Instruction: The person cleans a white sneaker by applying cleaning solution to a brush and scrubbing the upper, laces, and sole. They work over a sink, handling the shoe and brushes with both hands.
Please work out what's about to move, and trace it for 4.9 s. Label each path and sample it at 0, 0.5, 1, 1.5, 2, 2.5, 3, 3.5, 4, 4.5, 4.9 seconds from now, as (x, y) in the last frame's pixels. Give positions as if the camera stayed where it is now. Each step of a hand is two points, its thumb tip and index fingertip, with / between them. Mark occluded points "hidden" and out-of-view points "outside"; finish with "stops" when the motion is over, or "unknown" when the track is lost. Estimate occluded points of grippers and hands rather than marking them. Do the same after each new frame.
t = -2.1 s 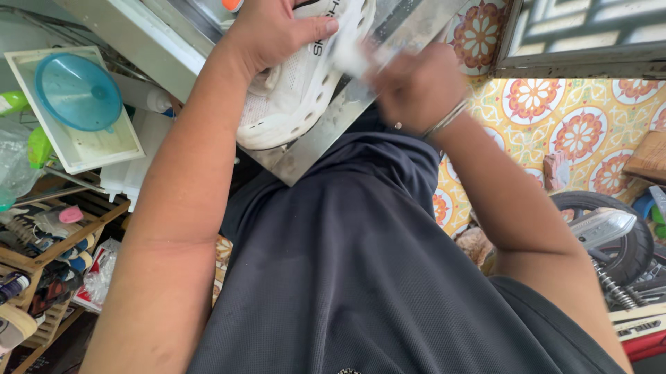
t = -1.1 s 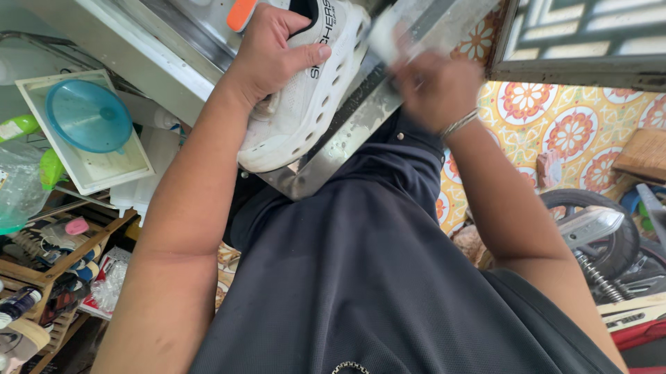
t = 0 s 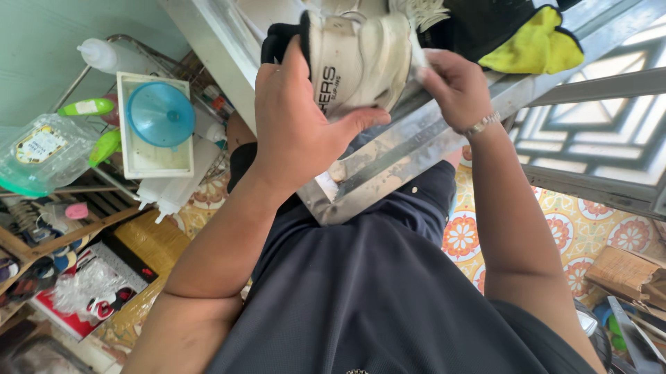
white Skechers sneaker: (354, 64) (384, 111) (332, 132) (326, 142) (329, 152) (330, 157) (329, 153) (328, 147) (398, 132) (367, 137) (378, 140)
white scrub brush: (418, 57) (450, 105) (412, 127) (406, 130) (428, 108) (437, 124) (417, 139) (409, 153) (478, 97) (405, 169) (389, 180)
left hand: (388, 119)/(335, 40) (412, 146)/(381, 104) (414, 138)/(382, 95) (409, 149)/(375, 99) (408, 164)/(375, 121) (411, 164)/(379, 115) (408, 158)/(375, 113) (404, 155)/(370, 103) (396, 191)/(376, 91) (382, 185)/(368, 135) (388, 182)/(377, 138)
right hand: (417, 77)/(419, 68) (470, 100)/(477, 103) (449, 104)/(456, 113) (447, 101)/(455, 112) (448, 95)/(453, 110) (454, 111)/(460, 128) (445, 117)/(454, 131) (445, 122)/(452, 125) (499, 96)/(492, 115) (410, 189)/(412, 160) (406, 192)/(409, 168)

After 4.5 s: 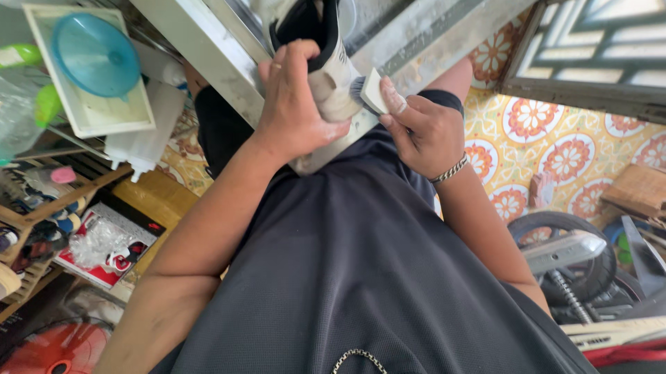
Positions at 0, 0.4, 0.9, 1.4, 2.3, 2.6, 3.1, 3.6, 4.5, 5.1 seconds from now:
white Skechers sneaker: (323, 57) (337, 60) (330, 64) (308, 78) (330, 67) (331, 67) (325, 65) (303, 73) (270, 67) (264, 76)
white scrub brush: (373, 93) (356, 110) (369, 97) (351, 88) (349, 124) (347, 127) (363, 102) (328, 140) (343, 35) outside
left hand: (350, 119)/(319, 52) (358, 115)/(333, 56) (343, 127)/(318, 69) (322, 121)/(275, 77) (349, 106)/(312, 48) (351, 100)/(316, 50) (353, 101)/(314, 50) (329, 124)/(276, 91) (248, 165)/(207, 89) (257, 152)/(238, 108)
right hand: (382, 119)/(379, 81) (379, 123)/(378, 92) (381, 122)/(379, 88) (362, 125)/(351, 90) (374, 130)/(367, 99) (373, 129)/(367, 99) (379, 122)/(373, 89) (359, 139)/(347, 105) (343, 17)/(343, 15) (372, 5)/outside

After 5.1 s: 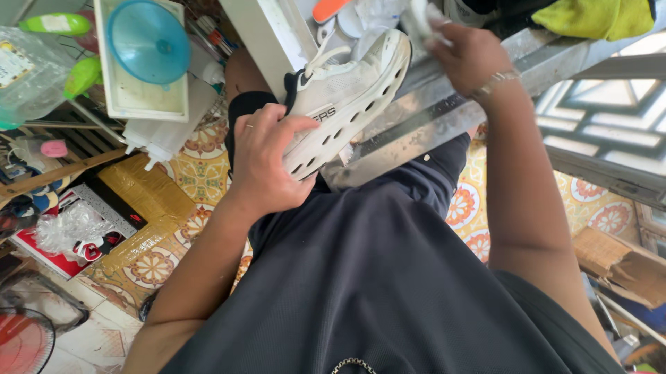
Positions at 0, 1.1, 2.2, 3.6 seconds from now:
white Skechers sneaker: (341, 102) (376, 130) (376, 129) (374, 102)
white scrub brush: (418, 21) (442, 78) (437, 82) (409, 97)
left hand: (313, 168)/(314, 126) (328, 197)/(359, 185) (332, 197)/(354, 189) (349, 163)/(346, 132)
right hand: (430, 54)/(433, 35) (439, 116)/(439, 88) (441, 115)/(446, 115) (410, 135)/(414, 124)

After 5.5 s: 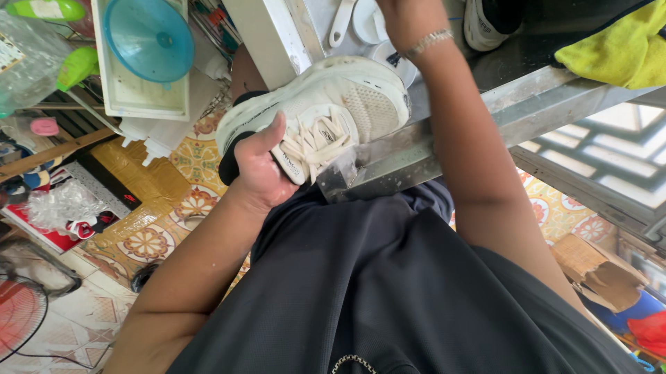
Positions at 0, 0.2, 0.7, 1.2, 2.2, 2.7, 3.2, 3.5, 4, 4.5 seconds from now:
white Skechers sneaker: (323, 114) (322, 124) (326, 141) (356, 153) (368, 158) (372, 143) (399, 165) (409, 164) (419, 151) (405, 158)
orange scrub brush: hidden (399, 69) (428, 97) (468, 134) (476, 141) (394, 186) (473, 146) (458, 160) (406, 195) (468, 144)
left hand: (279, 116)/(324, 103) (296, 154)/(331, 121) (343, 183)/(351, 142) (389, 195)/(400, 188) (400, 205)/(409, 190) (391, 205)/(408, 178) (368, 172)/(414, 139) (364, 171)/(418, 138) (356, 162)/(416, 133) (350, 165)/(417, 131)
right hand: (389, 14)/(394, 13) (397, 70)/(407, 66) (399, 80)/(403, 65) (486, 121)/(485, 118) (482, 129)/(484, 134) (443, 150)/(447, 148) (477, 137)/(478, 142) (466, 146)/(470, 149) (449, 164)/(456, 162) (473, 138)/(478, 133)

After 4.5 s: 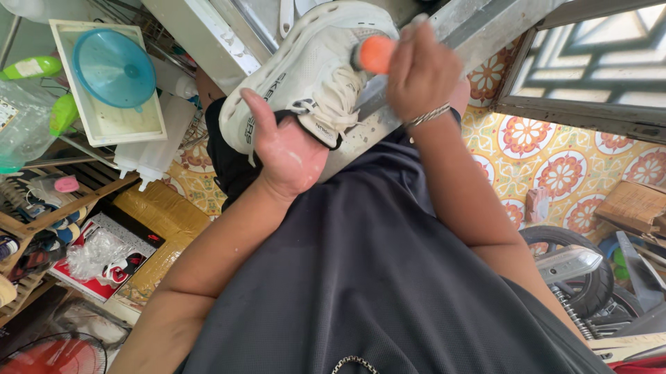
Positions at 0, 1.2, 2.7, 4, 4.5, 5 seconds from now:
white Skechers sneaker: (307, 78) (307, 77) (303, 63) (240, 72) (256, 65) (290, 78)
orange scrub brush: (378, 55) (406, 39) (360, 59) hidden hidden (373, 22)
left hand: (243, 90)/(316, 52) (261, 98)/(311, 64) (211, 95)/(284, 64) (225, 66)/(230, 29) (245, 79)/(249, 64) (275, 92)/(275, 99)
right hand: (387, 52)/(391, 45) (420, 35)/(420, 42) (388, 43)/(381, 49) unknown

